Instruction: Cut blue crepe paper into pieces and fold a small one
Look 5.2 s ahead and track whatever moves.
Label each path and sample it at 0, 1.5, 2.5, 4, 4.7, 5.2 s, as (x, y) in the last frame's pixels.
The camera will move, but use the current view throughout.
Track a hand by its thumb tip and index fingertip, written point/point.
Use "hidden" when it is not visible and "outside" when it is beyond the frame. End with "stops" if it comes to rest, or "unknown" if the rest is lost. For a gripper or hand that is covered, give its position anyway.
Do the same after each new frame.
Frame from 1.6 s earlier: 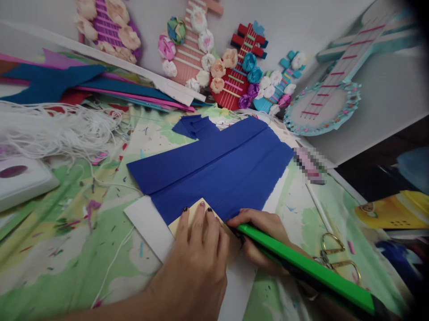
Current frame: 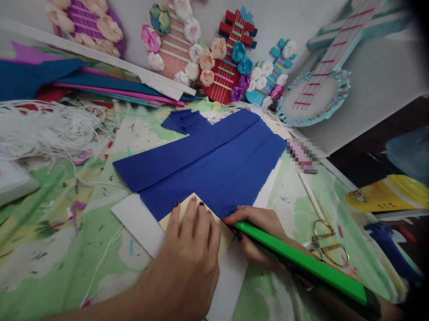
green utility knife: (292, 261) (301, 266) (309, 275) (315, 279) (317, 280) (318, 218)
right hand: (246, 234)/(229, 228) (254, 241)/(233, 232) (259, 244)/(238, 238) (263, 250)/(243, 242) (267, 255)/(246, 245) (268, 212)/(265, 191)

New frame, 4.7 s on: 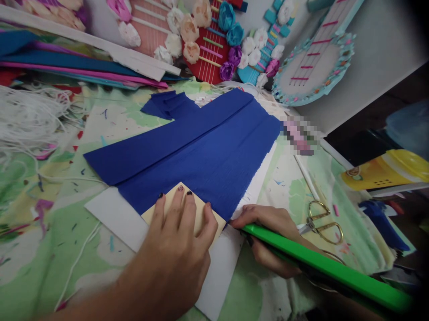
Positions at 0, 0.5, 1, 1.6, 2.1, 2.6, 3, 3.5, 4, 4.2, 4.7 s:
green utility knife: (310, 263) (312, 199) (184, 161) (183, 165) (180, 166) (180, 168) (180, 167) (182, 167) (182, 165) stops
left hand: (207, 243)/(211, 209) (209, 244)/(210, 208) (204, 232)/(199, 201) (198, 222)/(198, 202) stops
right hand: (258, 240)/(236, 232) (258, 197)/(255, 174) (155, 198)/(147, 178) (163, 192)/(153, 187) (159, 194)/(151, 189) (157, 195)/(150, 192) (158, 194)/(151, 191) (158, 196)/(152, 192) (160, 194)/(152, 190) (161, 194)/(153, 189) (164, 194)/(155, 188)

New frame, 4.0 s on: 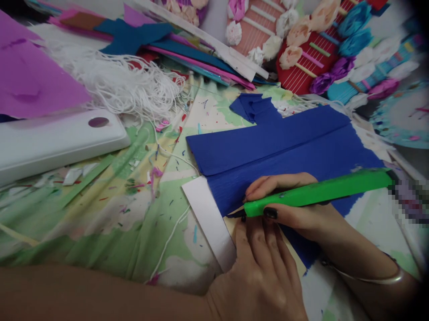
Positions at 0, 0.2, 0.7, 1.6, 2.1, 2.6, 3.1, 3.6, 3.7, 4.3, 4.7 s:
green utility knife: (312, 193) (313, 192) (312, 194) (315, 190) (318, 187) (321, 187) (320, 187) (322, 186) (322, 186) (325, 185) (327, 184)
right hand: (262, 211)/(252, 202) (263, 210)/(254, 201) (263, 211)/(255, 200) (268, 208)/(259, 198) (269, 204)/(260, 195) (272, 201)/(263, 193) (272, 201)/(261, 194) (272, 201)/(265, 192) (272, 200)/(265, 193) (275, 201)/(268, 191) (277, 197)/(269, 189)

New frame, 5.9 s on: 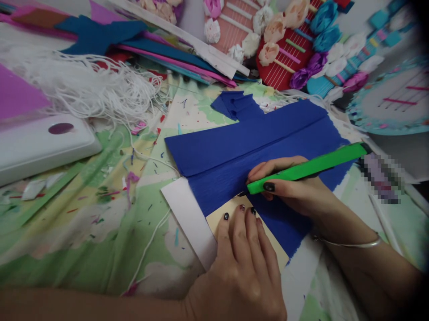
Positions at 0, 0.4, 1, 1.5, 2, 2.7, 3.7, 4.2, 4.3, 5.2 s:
green utility knife: (303, 169) (304, 168) (306, 167) (307, 166) (311, 165) (310, 163) (343, 154) (396, 264) (357, 276) (351, 281)
pale yellow paper square: (235, 232) (235, 232) (235, 232) (235, 232) (235, 232) (235, 232) (152, 274) hidden hidden hidden
large blue crepe paper sheet: (259, 155) (259, 155) (259, 155) (259, 155) (259, 155) (259, 155) (259, 155) (267, 175) (264, 172) (269, 171)
left hand: (265, 255)/(264, 225) (264, 256)/(264, 225) (266, 257)/(265, 226) (264, 256)/(265, 225) (263, 256)/(265, 225) (261, 258)/(264, 225) (206, 308)/(191, 269) (271, 292)/(271, 258) (278, 284)/(277, 257) (293, 290)/(289, 261)
right hand: (261, 184)/(255, 180) (264, 184)/(256, 179) (265, 183)/(258, 178) (267, 181)/(261, 176) (270, 177)/(262, 174) (272, 176)/(264, 173) (320, 138)/(296, 129) (335, 237)/(328, 224) (315, 268)/(310, 247) (326, 248)/(317, 250)

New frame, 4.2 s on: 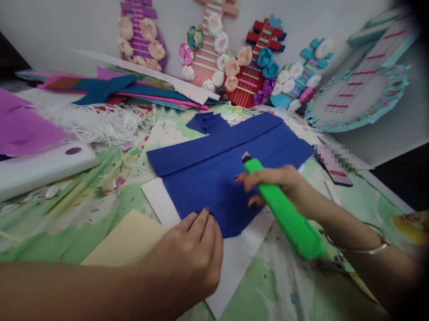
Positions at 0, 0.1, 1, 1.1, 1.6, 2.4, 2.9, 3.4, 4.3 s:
green utility knife: (280, 207) (279, 229) (271, 231) (273, 228) (278, 200) (254, 210) (252, 210) (247, 202) (256, 203)
large blue crepe paper sheet: (225, 169) (224, 169) (226, 167) (226, 166) (233, 150) (231, 158) (232, 156) (235, 153) (232, 162)
left hand: (213, 244)/(221, 226) (218, 238)/(224, 224) (218, 232)/(224, 220) (217, 231)/(224, 218) (207, 190)/(216, 181) (180, 206)/(188, 189) (175, 196)/(191, 198) (177, 182)/(191, 186) (189, 218)/(203, 180)
right hand: (251, 198)/(247, 191) (256, 232)/(249, 215) (260, 213)/(248, 213) (261, 211)/(250, 211) (265, 184)/(249, 182) (246, 189)/(236, 190) (243, 189)/(235, 189) (243, 182)/(233, 183) (248, 186)/(239, 185)

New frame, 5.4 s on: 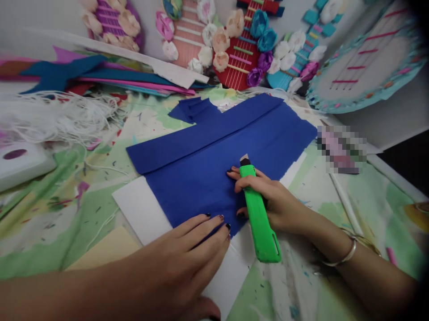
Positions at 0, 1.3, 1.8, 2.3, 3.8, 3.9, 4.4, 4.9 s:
green utility knife: (257, 210) (258, 203) (254, 201) (255, 200) (249, 193) stops
large blue crepe paper sheet: (218, 160) (216, 161) (212, 158) (212, 158) (210, 160) stops
left hand: (225, 312)/(232, 247) (217, 292)/(237, 235) (214, 287)/(239, 235) (211, 289)/(236, 234) (211, 277)/(231, 231) (210, 276)/(231, 232) (210, 274)/(231, 231) (210, 277)/(230, 229)
right hand: (238, 213)/(236, 195) (239, 209)/(239, 188) (237, 217)/(237, 188) (238, 217)/(238, 186) (232, 205)/(236, 178) stops

